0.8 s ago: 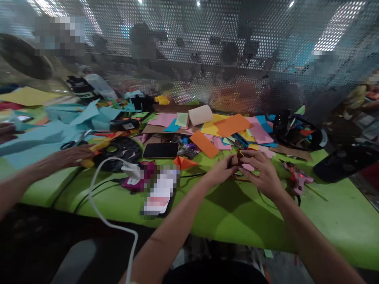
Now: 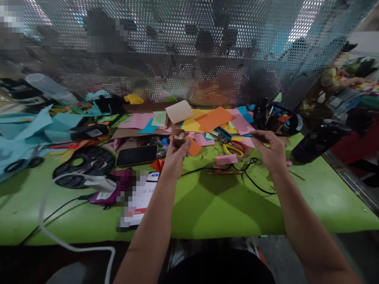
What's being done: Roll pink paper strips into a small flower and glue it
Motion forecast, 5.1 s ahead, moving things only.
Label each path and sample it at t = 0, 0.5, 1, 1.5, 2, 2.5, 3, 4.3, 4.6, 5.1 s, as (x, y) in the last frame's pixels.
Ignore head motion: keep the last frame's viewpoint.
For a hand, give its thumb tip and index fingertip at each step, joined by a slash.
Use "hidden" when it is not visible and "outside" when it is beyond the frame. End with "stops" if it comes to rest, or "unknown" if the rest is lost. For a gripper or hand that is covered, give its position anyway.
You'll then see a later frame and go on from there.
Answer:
small brown cardboard roll: (179, 137) (182, 137) (199, 146) (203, 149) (214, 155) (213, 155) (212, 155) (213, 156) (209, 153) (209, 154)
pink paper strip: (226, 159) (226, 159) (216, 162) (219, 161) (229, 159) (228, 155) stops
left hand: (193, 140)/(188, 134) (191, 138)/(192, 139) (208, 150)/(205, 149) (213, 155)/(209, 152) (225, 163)/(223, 157) (229, 166)/(221, 157) (229, 164)/(222, 157) (229, 165)/(221, 155) (224, 157)/(218, 155) (224, 159)/(218, 158)
right hand: (253, 139)/(250, 134) (221, 167)/(217, 164) (218, 165)/(216, 164) (224, 155)/(220, 151) (226, 155)/(227, 153) (222, 158)/(224, 154) (223, 158)/(224, 155) (226, 156)/(224, 159) (223, 160)/(221, 162) (223, 161)/(222, 163)

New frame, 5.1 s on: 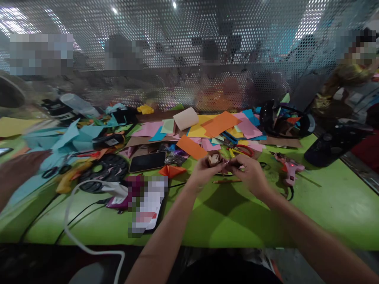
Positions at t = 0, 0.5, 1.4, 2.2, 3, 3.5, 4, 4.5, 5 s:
small brown cardboard roll: (214, 159) (208, 155) (209, 156) (209, 157) (210, 157) (209, 157) (210, 157) (219, 163) (221, 163)
pink paper strip: (226, 164) (225, 162) (227, 161) (227, 159) (228, 159) (227, 159) (227, 158) (235, 165) (234, 162)
left hand: (229, 165)/(224, 163) (224, 160)/(217, 159) (226, 161)/(220, 160) (226, 160)/(220, 159) (227, 161)/(221, 160) (225, 160)/(219, 159) (226, 160)/(219, 158) (226, 169)/(224, 165) (233, 168)/(226, 162)
right hand: (228, 166)/(228, 168) (226, 163)/(231, 162) (229, 161)/(232, 163) (230, 160)/(232, 160) (230, 159)/(232, 160) (226, 162)/(232, 164) (228, 161)/(232, 160) (228, 166)/(229, 165) (234, 157)/(238, 158)

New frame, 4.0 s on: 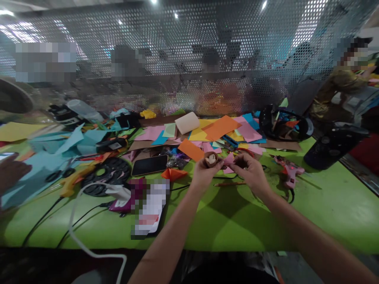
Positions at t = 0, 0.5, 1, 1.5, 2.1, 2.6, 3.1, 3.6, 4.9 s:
small brown cardboard roll: (211, 160) (221, 166) (222, 166) (227, 167) (227, 167) (227, 167) (227, 166) (229, 169) (225, 165)
pink paper strip: (228, 161) (236, 167) (235, 165) (231, 165) (230, 165) (230, 166) (228, 164) hidden (235, 168)
left hand: (227, 162)/(220, 161) (227, 172)/(226, 168) (234, 171)/(227, 165) (236, 172)/(230, 170) (237, 175)/(235, 167) (235, 175)/(232, 168) (230, 166)/(230, 169) (230, 166)/(232, 169) (227, 166)/(228, 166)
right hand: (229, 164)/(232, 163) (229, 169)/(230, 168) (234, 160)/(239, 161) (231, 163)/(236, 167) (227, 167)/(235, 169) (232, 166)/(232, 170) (231, 169)/(229, 172) (232, 170)/(231, 172) (234, 164)/(234, 166)

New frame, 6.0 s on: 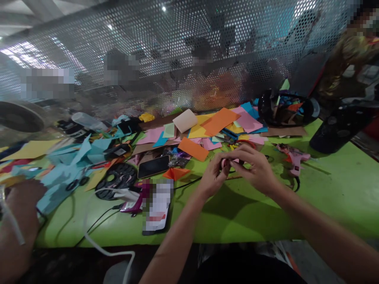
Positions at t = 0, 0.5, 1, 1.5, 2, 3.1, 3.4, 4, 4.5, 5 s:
pink hot glue gun: (296, 157) (296, 157) (296, 157) (295, 157) (295, 156) (252, 165) (252, 165) (252, 165) (251, 165) (255, 166)
left hand: (231, 164)/(232, 161) (227, 164)/(227, 160) (223, 162)/(226, 160) (226, 164)/(228, 161) (223, 163)/(227, 162) (223, 161)/(226, 160) (222, 162)/(224, 161) stops
right hand: (233, 162)/(223, 160) (229, 164)/(224, 167) (239, 161)/(239, 154) (288, 163)/(299, 165) (281, 164)/(280, 153) (243, 173)/(239, 161) (243, 172)/(239, 162) (243, 170)/(239, 161) (243, 171)/(239, 162) (246, 172)/(243, 164)

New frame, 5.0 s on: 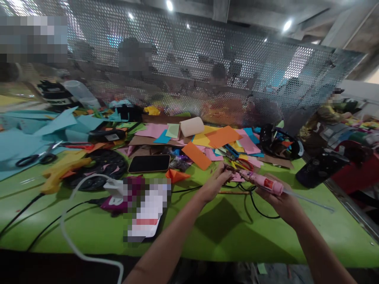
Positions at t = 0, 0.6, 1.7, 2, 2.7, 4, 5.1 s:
pink hot glue gun: (267, 184) (264, 181) (296, 185) (294, 192) (298, 189) stops
right hand: (255, 188)/(250, 181) (252, 186)/(246, 177) (289, 177)/(286, 186) (294, 189)/(301, 204) (232, 177)/(233, 175) (239, 177)/(234, 175) (237, 172)/(241, 171)

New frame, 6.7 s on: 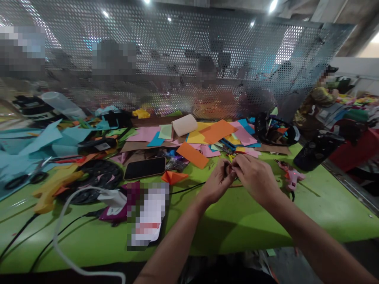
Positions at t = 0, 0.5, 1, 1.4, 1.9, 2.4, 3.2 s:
small brown cardboard roll: (229, 168) (228, 168) (227, 168) (225, 165) (225, 165) stops
pink paper strip: (233, 172) (234, 172) (235, 171) (235, 171) (236, 170) (236, 169) (227, 165)
left hand: (236, 170)/(231, 172) (236, 171)/(231, 172) (236, 171)/(231, 171) (232, 169)/(230, 168) (230, 168)/(228, 166) (229, 167)/(226, 165) (223, 160)/(222, 163)
right hand: (239, 166)/(235, 168) (237, 163)/(234, 166) (236, 163)/(234, 166) (231, 161)/(229, 161) (231, 161)/(234, 165) (230, 158)/(233, 162) (227, 168)/(223, 173)

